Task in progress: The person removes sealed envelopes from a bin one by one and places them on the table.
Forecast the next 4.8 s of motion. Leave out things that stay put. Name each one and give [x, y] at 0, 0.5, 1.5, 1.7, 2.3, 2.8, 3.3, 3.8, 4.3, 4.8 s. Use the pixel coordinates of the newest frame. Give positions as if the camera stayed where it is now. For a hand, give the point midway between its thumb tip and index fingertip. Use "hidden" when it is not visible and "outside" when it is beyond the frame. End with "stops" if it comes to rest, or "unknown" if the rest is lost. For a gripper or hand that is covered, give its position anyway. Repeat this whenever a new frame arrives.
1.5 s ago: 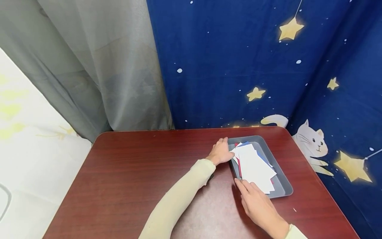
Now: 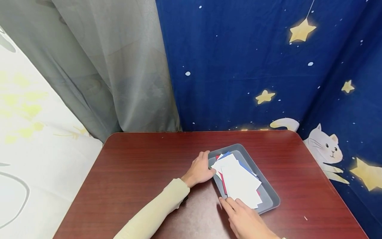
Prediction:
gray plastic bin: [241, 179] [232, 182] [217, 189] [215, 189] [213, 195] [212, 199] stops
pale blue envelope: [238, 186] [230, 189] [221, 192] [219, 193] [217, 199] stops
pale green envelope: hidden hidden [199, 184] [196, 186] [193, 194] [192, 198] [213, 202] stops
left hand: [209, 160] [198, 167] [175, 192] [173, 199] [172, 206] [172, 209] [171, 200] [173, 193] stops
right hand: [222, 209] [211, 221] [222, 224] [229, 216] [239, 217] [230, 223] [225, 217] [217, 206] stops

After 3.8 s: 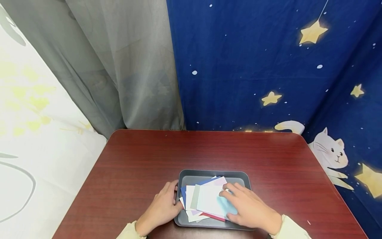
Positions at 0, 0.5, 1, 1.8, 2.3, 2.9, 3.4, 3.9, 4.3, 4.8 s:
pale blue envelope: [219, 202] [219, 201] [219, 201] [221, 186] [228, 169] [238, 154] [245, 151] [247, 154] stops
right hand: [220, 206] [218, 207] [218, 207] [219, 192] [227, 176] [237, 160] [242, 155] stops

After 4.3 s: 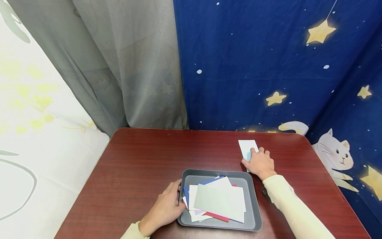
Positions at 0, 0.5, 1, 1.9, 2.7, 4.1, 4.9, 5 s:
pale green envelope: [220, 202] [220, 202] [220, 202] [220, 202] [219, 202] [219, 199] [224, 187] [225, 184]
right hand: [245, 155] [244, 155] [237, 160] [219, 189] [216, 206] [218, 202] [222, 190] [223, 188]

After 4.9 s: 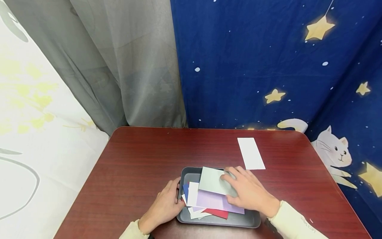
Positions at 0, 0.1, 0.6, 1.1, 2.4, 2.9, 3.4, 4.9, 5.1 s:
pale green envelope: [222, 185] [224, 182] [230, 168] [238, 157] [265, 150] [272, 151] [274, 153] stops
right hand: [220, 188] [221, 186] [228, 173] [238, 163] [262, 155] [267, 155] [268, 154] [245, 160] [240, 164]

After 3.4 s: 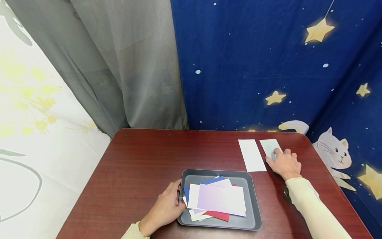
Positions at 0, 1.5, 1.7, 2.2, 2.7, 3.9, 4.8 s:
lavender envelope: [221, 200] [221, 200] [221, 200] [221, 200] [221, 199] [222, 198] [224, 190]
right hand: [268, 155] [246, 162] [241, 165] [225, 182] [217, 200] [217, 203] [220, 195]

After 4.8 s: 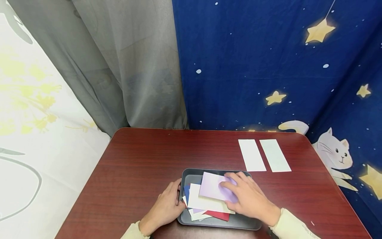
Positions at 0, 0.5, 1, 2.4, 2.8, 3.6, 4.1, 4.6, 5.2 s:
lavender envelope: [224, 189] [232, 176] [243, 163] [286, 153] [295, 154] [297, 156] stops
right hand: [220, 194] [228, 182] [240, 169] [280, 156] [288, 155] [291, 156] [289, 156] [274, 154] [244, 161]

